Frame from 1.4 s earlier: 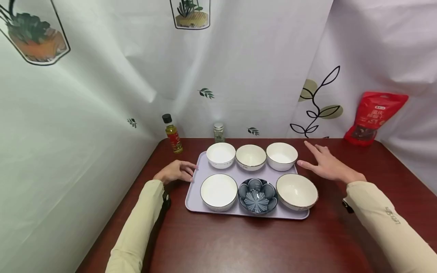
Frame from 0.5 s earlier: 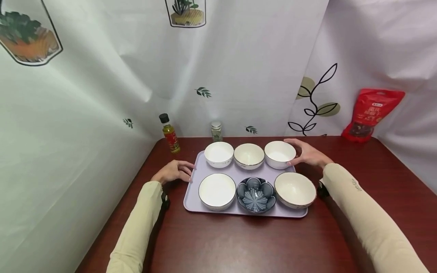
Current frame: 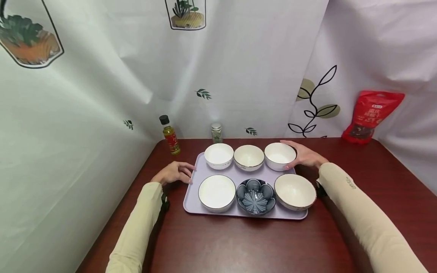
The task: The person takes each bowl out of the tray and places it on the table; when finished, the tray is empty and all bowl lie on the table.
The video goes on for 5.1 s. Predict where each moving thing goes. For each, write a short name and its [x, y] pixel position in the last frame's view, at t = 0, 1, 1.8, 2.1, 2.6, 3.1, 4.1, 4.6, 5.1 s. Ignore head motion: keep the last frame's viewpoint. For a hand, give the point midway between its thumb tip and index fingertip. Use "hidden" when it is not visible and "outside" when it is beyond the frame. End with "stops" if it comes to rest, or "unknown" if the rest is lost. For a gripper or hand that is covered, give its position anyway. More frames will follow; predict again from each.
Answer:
small white bowl with dark rim: [280, 156] [304, 146] [301, 142] stops
wide cream bowl with brown rim: [295, 192] [295, 192] [295, 192] [295, 192] [295, 192] [295, 192] [294, 191] [305, 180] [331, 162]
right hand: [281, 154] [306, 145] [304, 140] [307, 140] [304, 149] [296, 180] [293, 191] [304, 180] [331, 161]

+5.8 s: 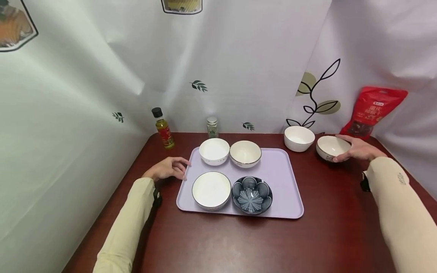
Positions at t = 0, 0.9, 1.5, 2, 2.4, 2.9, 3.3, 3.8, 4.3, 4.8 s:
wide cream bowl with brown rim: [333, 149] [332, 142] stops
blue flower-patterned bowl: [251, 196] [251, 196] [251, 196] [251, 196] [251, 196] [252, 195] [252, 196] [254, 193] [297, 177] [339, 163]
right hand: [337, 148] [344, 141] [344, 133] [311, 135] [269, 175] [254, 194] [252, 196] [255, 195] [297, 178] [340, 164]

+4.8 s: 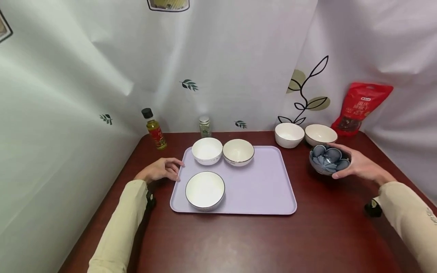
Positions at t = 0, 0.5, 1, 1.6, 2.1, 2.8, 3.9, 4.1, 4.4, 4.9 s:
blue flower-patterned bowl: [329, 159] [355, 154] [358, 147] [356, 140] stops
right hand: [331, 159] [358, 152] [367, 145] [378, 142] [373, 131] [287, 143] [224, 185] [214, 188] [205, 190] [204, 191]

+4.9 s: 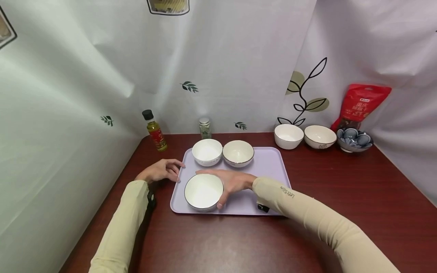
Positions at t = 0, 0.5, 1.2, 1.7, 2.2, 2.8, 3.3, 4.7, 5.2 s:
large white ribbed bowl with black rim: [204, 192] [203, 191] [278, 178] [335, 170] [372, 166] [374, 165] stops
right hand: [204, 192] [203, 191] [278, 177] [339, 168] [375, 161] [379, 160] [372, 128] [241, 152] [239, 153]

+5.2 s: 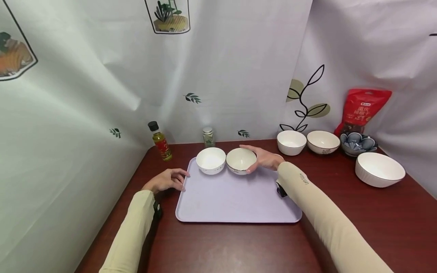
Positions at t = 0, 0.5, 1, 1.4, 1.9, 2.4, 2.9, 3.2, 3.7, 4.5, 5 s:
small cream bowl with dark rim: [241, 161] [241, 161] [247, 158] [271, 160] [312, 165] [326, 167] [330, 166] [330, 167] [333, 164] stops
right hand: [241, 160] [240, 160] [247, 157] [271, 159] [311, 163] [327, 165] [332, 164] [335, 167] [340, 164] [280, 156] [222, 158]

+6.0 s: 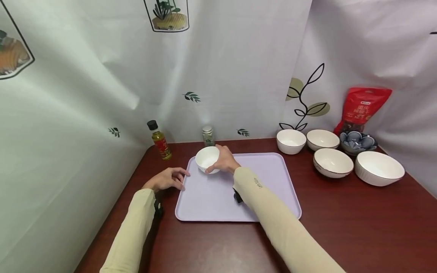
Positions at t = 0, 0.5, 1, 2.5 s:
small white bowl with faint pattern: [208, 160] [228, 147] [280, 154] hidden
right hand: [208, 159] [229, 147] [282, 153] unknown

